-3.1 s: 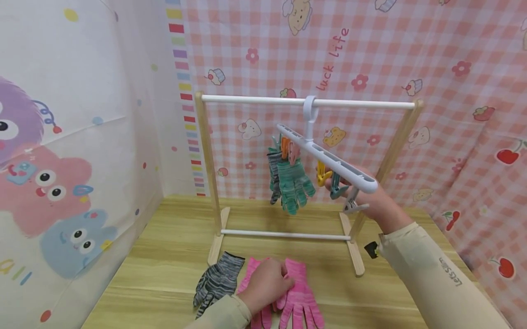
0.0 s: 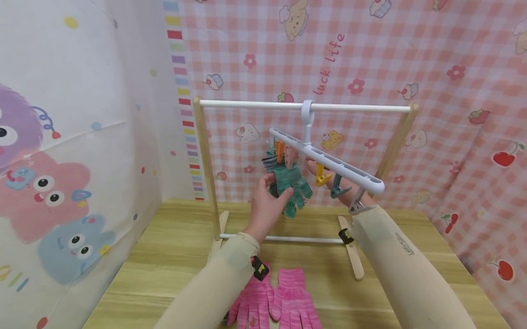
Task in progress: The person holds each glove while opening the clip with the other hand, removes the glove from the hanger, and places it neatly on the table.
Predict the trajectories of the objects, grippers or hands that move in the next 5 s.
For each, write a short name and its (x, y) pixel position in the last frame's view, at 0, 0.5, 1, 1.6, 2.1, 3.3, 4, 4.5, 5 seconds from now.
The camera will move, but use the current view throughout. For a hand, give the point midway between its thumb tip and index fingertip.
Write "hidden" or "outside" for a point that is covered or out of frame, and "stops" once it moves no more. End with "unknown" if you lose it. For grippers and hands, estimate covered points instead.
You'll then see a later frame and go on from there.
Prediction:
green knit glove: (292, 187) (299, 190) (299, 200) (298, 202) (298, 203) (301, 221) (302, 235) (343, 284) (339, 300)
left hand: (282, 180) (289, 183) (290, 198) (290, 202) (292, 201) (297, 221) (296, 233) (335, 270) (324, 280)

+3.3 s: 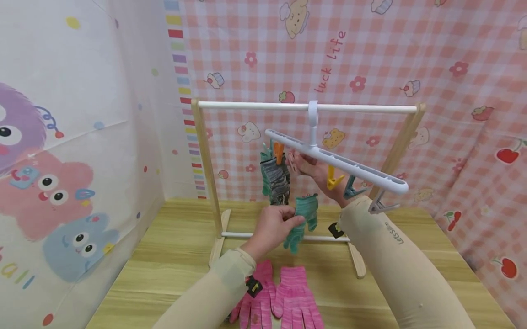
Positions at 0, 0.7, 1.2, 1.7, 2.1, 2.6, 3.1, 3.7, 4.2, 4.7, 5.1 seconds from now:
green knit glove: (303, 219) (304, 233) (345, 282) (341, 297) (342, 298) (341, 298) (342, 298) (339, 294) stops
left hand: (298, 219) (298, 231) (337, 268) (326, 278) (323, 279) (324, 279) (326, 280) (290, 264) (255, 226) (263, 186) (270, 178)
right hand: (291, 160) (310, 183) (325, 203) (321, 204) (318, 205) (314, 206) (313, 209) (316, 216) (310, 197) (296, 174) (293, 165)

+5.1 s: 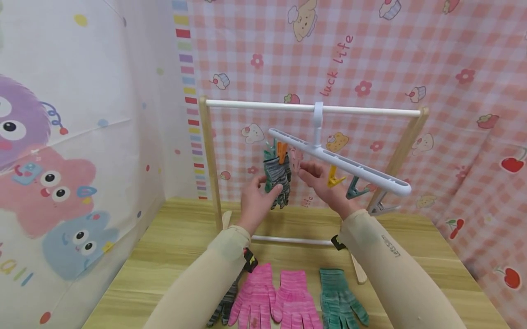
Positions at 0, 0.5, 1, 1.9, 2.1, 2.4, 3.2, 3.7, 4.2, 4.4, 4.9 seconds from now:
gray striped knit glove: (278, 180) (279, 179) (279, 178) (282, 183) (284, 186) (289, 196) (292, 209) (292, 209) (292, 215) (292, 220) (281, 238)
white hanger with colored clips: (324, 155) (324, 155) (324, 155) (325, 156) (325, 156) (330, 156) (336, 150) (337, 150) (342, 154) (343, 154) (339, 153)
left hand: (273, 180) (276, 178) (277, 178) (278, 180) (280, 184) (287, 193) (292, 206) (292, 208) (291, 214) (287, 221) (275, 235)
right hand: (296, 168) (295, 168) (294, 169) (292, 167) (291, 166) (288, 158) (279, 173) (276, 174) stops

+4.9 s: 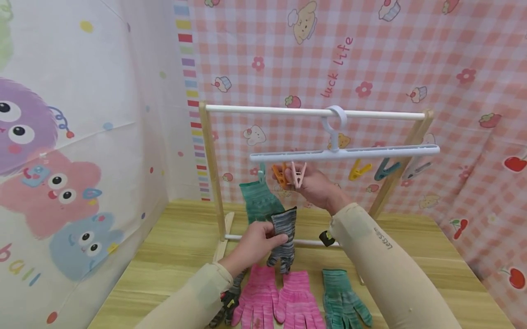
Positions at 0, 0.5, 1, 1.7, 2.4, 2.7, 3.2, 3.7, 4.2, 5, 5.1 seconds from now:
gray striped knit glove: (283, 239) (276, 247) (229, 264) (182, 284) (185, 283) (186, 283) (187, 283) (188, 290) (188, 290) hidden hidden
green knit glove: (260, 201) (260, 201) (260, 201) (260, 201) (260, 201) (260, 201) (260, 201) (260, 201) (260, 201) (260, 201) (271, 184)
left hand: (278, 236) (269, 245) (224, 254) (189, 258) (187, 264) (188, 264) (189, 265) (205, 257) (237, 232) (251, 173) (251, 172)
right hand: (277, 171) (278, 177) (289, 197) (291, 208) (290, 211) (291, 212) (290, 213) (291, 212) (290, 199) (276, 184) (276, 184)

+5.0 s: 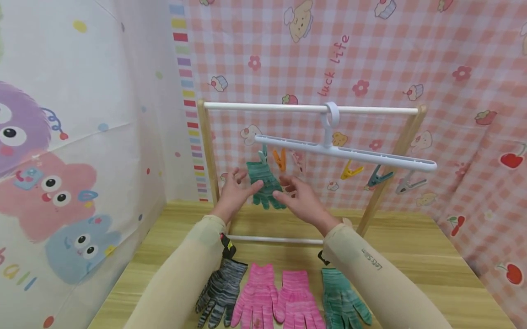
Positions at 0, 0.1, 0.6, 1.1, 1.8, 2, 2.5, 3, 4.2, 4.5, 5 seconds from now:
green knit glove: (266, 185) (268, 183) (271, 189) (271, 206) (268, 212) (266, 213) (267, 215) (259, 217) (218, 242) (172, 249) (149, 269)
left hand: (248, 173) (249, 172) (262, 180) (259, 190) (260, 196) (259, 196) (254, 201) (249, 203) (216, 223) (182, 229) (162, 245)
right hand: (274, 184) (274, 184) (276, 181) (268, 179) (253, 170) (253, 169) (253, 169) (254, 169) (269, 192) (284, 214) (308, 228)

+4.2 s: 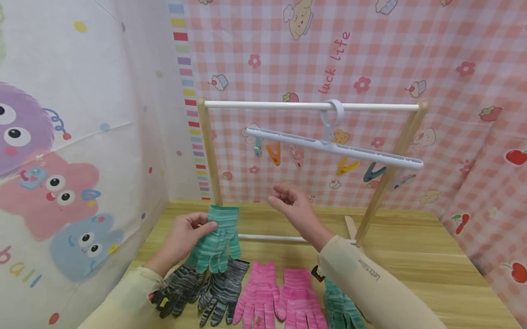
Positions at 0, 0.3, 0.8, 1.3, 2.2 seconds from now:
green knit glove: (217, 239) (174, 247) (152, 266) (165, 261) (169, 260)
left hand: (218, 221) (184, 228) (165, 243) (172, 242) (176, 247)
right hand: (270, 191) (286, 212) (310, 226) (338, 232) (367, 242)

